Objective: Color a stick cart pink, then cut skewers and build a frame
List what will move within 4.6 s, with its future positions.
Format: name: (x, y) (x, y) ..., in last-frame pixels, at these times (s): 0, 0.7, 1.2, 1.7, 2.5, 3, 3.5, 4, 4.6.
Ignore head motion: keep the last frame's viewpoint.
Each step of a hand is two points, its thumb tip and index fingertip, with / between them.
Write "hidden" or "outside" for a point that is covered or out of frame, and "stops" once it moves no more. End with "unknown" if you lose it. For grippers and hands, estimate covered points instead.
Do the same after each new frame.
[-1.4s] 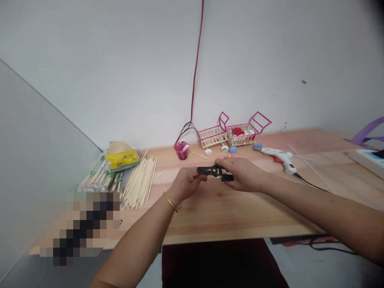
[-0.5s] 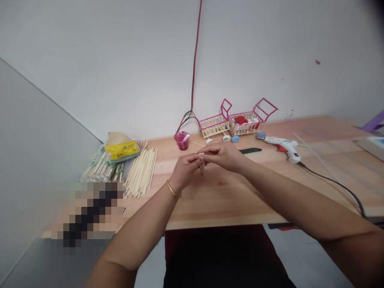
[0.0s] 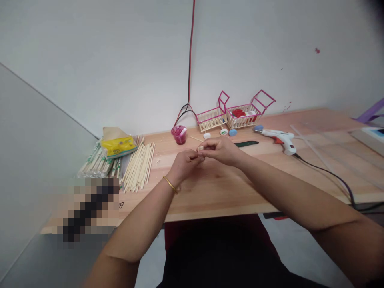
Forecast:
left hand: (203, 159)/(202, 164) (204, 164)/(203, 167) (204, 164)/(203, 167) (206, 165)/(206, 164) (206, 161)/(204, 164) (206, 161)/(206, 163) (207, 160)/(209, 161) (206, 160)/(208, 162) (202, 155)/(202, 153)
right hand: (198, 153)/(199, 154) (200, 158)/(203, 161) (200, 159)/(205, 162) (200, 157)/(206, 161) (200, 156)/(206, 160) (199, 155)/(200, 157) stops

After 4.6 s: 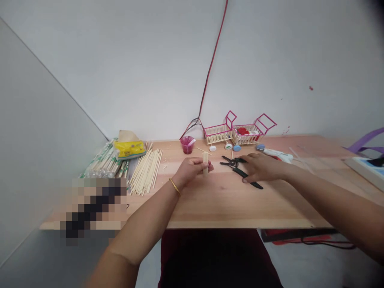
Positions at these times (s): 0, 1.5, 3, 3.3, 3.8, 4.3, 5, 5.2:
black cutting pliers with green handles: hidden (220, 159) (222, 161) (223, 163) (224, 164) (228, 156) (227, 161) (225, 158)
left hand: (211, 165)/(210, 164) (210, 165)/(214, 165) (211, 167)/(216, 165) (211, 169)/(214, 170) (212, 170)/(213, 175) (213, 171)/(214, 176) (215, 170)/(213, 176) (213, 163)/(215, 170)

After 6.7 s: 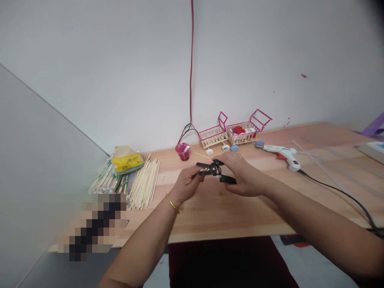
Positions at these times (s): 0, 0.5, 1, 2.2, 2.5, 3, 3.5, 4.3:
black cutting pliers with green handles: (215, 169) (214, 171) (214, 171) (226, 152) (228, 165) stops
left hand: (204, 172)/(203, 181) (206, 173)/(203, 184) (206, 174)/(205, 184) (205, 168)/(209, 168) (204, 169)/(206, 166) (209, 171)/(213, 176) (213, 176)/(216, 178) (209, 176)/(209, 178)
right hand: (228, 182)/(213, 163) (226, 183)/(212, 166) (226, 184)/(211, 166) (229, 165)/(223, 150) (234, 172)/(227, 157) (203, 170)/(199, 167) (205, 173)/(209, 175) (204, 172)/(206, 175)

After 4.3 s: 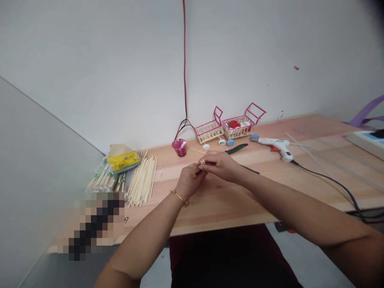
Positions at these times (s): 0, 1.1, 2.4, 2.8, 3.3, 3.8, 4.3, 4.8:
small bunch of cut wooden sticks: (202, 164) (184, 156) (170, 154) (194, 153) (206, 161) (206, 160) (191, 156) (191, 160)
left hand: (206, 170)/(206, 172) (189, 159)/(188, 164) (175, 160)/(175, 165) (200, 159)/(198, 162) (210, 164)/(211, 170) (206, 168)/(210, 170) (195, 159)/(196, 164) (198, 163)/(196, 165)
right hand: (201, 167)/(203, 169) (225, 164)/(220, 154) (230, 182)/(232, 168) (189, 222)/(191, 224) (202, 159)/(203, 164) (205, 159)/(206, 163) (207, 154)/(207, 155) (207, 155)/(208, 156)

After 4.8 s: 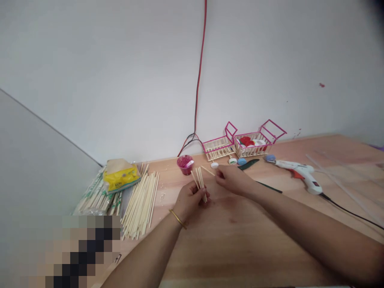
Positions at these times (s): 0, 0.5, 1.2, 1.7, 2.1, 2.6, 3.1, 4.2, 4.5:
small bunch of cut wooden sticks: (200, 184) (203, 185) (204, 184) (204, 184) (204, 184) (204, 184) (208, 181) (212, 182) (212, 182)
single wooden stick: (209, 171) (216, 155) (205, 152) (205, 152) (204, 151) (204, 151) (213, 157) (208, 179) (203, 177)
left hand: (207, 189)/(205, 190) (209, 190)/(207, 196) (208, 191)/(207, 197) (207, 191)/(207, 197) (207, 191)/(207, 197) (207, 192)/(207, 198) (204, 191)/(206, 194) (208, 172)/(210, 175) (204, 172)/(202, 169)
right hand: (217, 177)/(218, 178) (217, 156)/(216, 157) (205, 147)/(207, 149) (204, 149)/(207, 150) (204, 153)/(206, 155) (205, 153)/(205, 154) (218, 163)/(218, 156) (231, 174)/(224, 182) (231, 175)/(230, 187)

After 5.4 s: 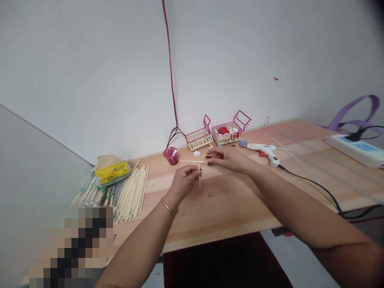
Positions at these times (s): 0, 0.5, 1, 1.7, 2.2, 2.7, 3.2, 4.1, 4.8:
black cutting pliers with green handles: (218, 158) hidden hidden (209, 172) (208, 173) (207, 174) (210, 178) (233, 161) (235, 161)
single wooden stick: (199, 176) (197, 176) (196, 173) (200, 179) (200, 180) (198, 180) (202, 184) (189, 171) (190, 169)
short wooden stick: hidden hidden (213, 161) (213, 161) (213, 161) (213, 161) (213, 161) (213, 161) (201, 160)
left hand: (202, 171)/(201, 173) (201, 171)/(201, 172) (199, 169)/(200, 170) (204, 176)/(206, 176) (202, 175)/(204, 177) (202, 175)/(203, 179) (205, 180)/(205, 181) (189, 164)/(188, 165) (189, 162)/(188, 163)

